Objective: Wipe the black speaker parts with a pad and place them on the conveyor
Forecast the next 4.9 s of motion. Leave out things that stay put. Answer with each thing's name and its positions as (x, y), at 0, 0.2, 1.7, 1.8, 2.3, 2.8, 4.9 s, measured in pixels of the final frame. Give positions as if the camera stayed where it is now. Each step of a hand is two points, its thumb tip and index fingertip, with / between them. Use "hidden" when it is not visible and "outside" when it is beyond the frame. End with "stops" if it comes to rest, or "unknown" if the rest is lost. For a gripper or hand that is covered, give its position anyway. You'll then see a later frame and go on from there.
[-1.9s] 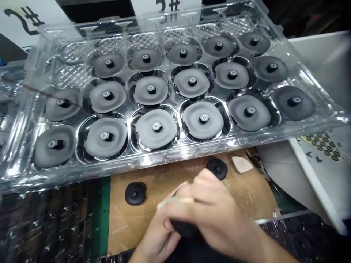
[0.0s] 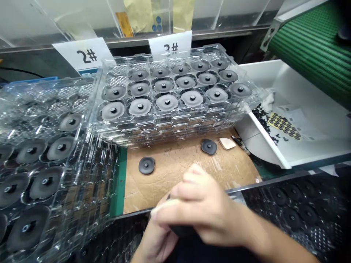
black speaker part: (181, 226) (173, 206) (187, 216) (189, 216) (203, 205) (160, 196) (44, 126)
white triangular wiping pad: (155, 212) (179, 165) (179, 170) stops
left hand: (173, 202)/(180, 185) (155, 213)/(170, 184) (200, 246)/(177, 178) (202, 245)/(180, 178) (220, 234)/(184, 169) (151, 190)/(160, 206) unknown
right hand: (179, 212)/(158, 216) (182, 162)/(175, 160) (202, 226)/(195, 216) (204, 226)/(198, 216) (217, 214)/(214, 206) (197, 173)/(193, 172) (211, 215)/(196, 184)

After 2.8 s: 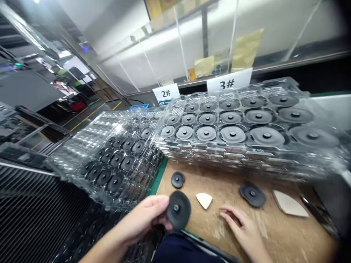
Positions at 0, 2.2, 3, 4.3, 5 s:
black speaker part: (178, 210) (137, 132) stops
black speaker part: hidden (222, 253) (169, 201) (187, 243) (194, 239)
white triangular wiping pad: (204, 200) (204, 200) (194, 202) (186, 206) (215, 213)
right hand: (225, 215)/(221, 211) outside/(209, 218) (196, 202)/(192, 197) (194, 215)/(183, 209) (216, 218)/(212, 206)

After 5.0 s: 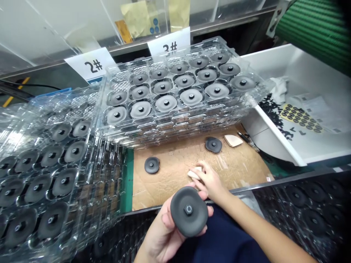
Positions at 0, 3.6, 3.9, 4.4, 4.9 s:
black speaker part: (189, 211) (179, 207) (177, 201) (168, 207) hidden
white triangular wiping pad: (194, 175) (186, 171) (194, 183) (157, 190) (171, 205)
left hand: (174, 216)/(192, 189) (175, 200)/(181, 187) (161, 211)/(175, 181) (171, 203)/(169, 179) unknown
right hand: (196, 178)/(190, 170) (190, 172)/(181, 170) (196, 183)/(190, 179) (173, 209)/(158, 202) (188, 203)/(170, 208)

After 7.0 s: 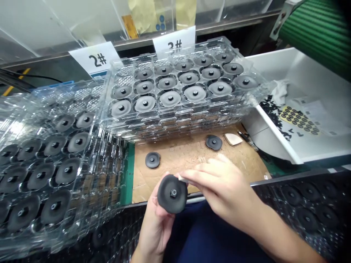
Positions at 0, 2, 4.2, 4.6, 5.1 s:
black speaker part: (173, 194) hidden hidden (170, 216) (171, 198)
white triangular wiping pad: (183, 178) (181, 172) (151, 218) (183, 171) (182, 171)
right hand: (192, 188)/(174, 186) (201, 179)/(188, 171) (172, 221)/(155, 223) (187, 170)/(180, 166) (189, 176)/(182, 176)

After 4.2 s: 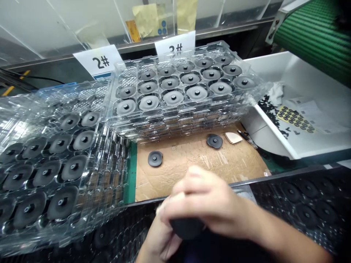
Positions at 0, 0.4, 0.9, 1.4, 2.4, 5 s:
black speaker part: hidden (181, 208) (179, 194) (191, 187) (129, 103) (128, 79)
white triangular wiping pad: (160, 210) (186, 171) stops
right hand: (183, 208)/(166, 212) (191, 168)/(184, 165) (193, 173)/(186, 174) (208, 176)/(203, 169) (192, 146)/(187, 147) unknown

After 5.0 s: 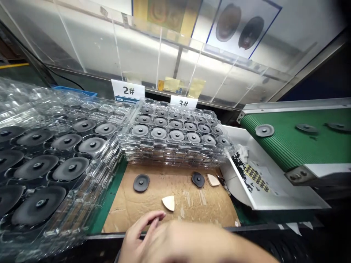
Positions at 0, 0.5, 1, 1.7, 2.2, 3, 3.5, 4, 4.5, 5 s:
black speaker part: (264, 131) hidden hidden (197, 219) (152, 188) (166, 195) (189, 205) (189, 204) (190, 203) (174, 188)
white triangular wiping pad: (169, 202) (169, 202) (169, 202) (169, 202) (159, 211) (155, 202) (195, 219) (185, 221) (178, 202) (178, 202)
left hand: (160, 222)/(163, 216) (151, 210)/(154, 205) (165, 206)/(165, 189) (197, 239)/(196, 205) (140, 198)/(143, 185) (166, 206)/(164, 191) (183, 214)/(181, 197) (199, 221)/(202, 225) (180, 205)/(189, 200) (160, 195)/(168, 189)

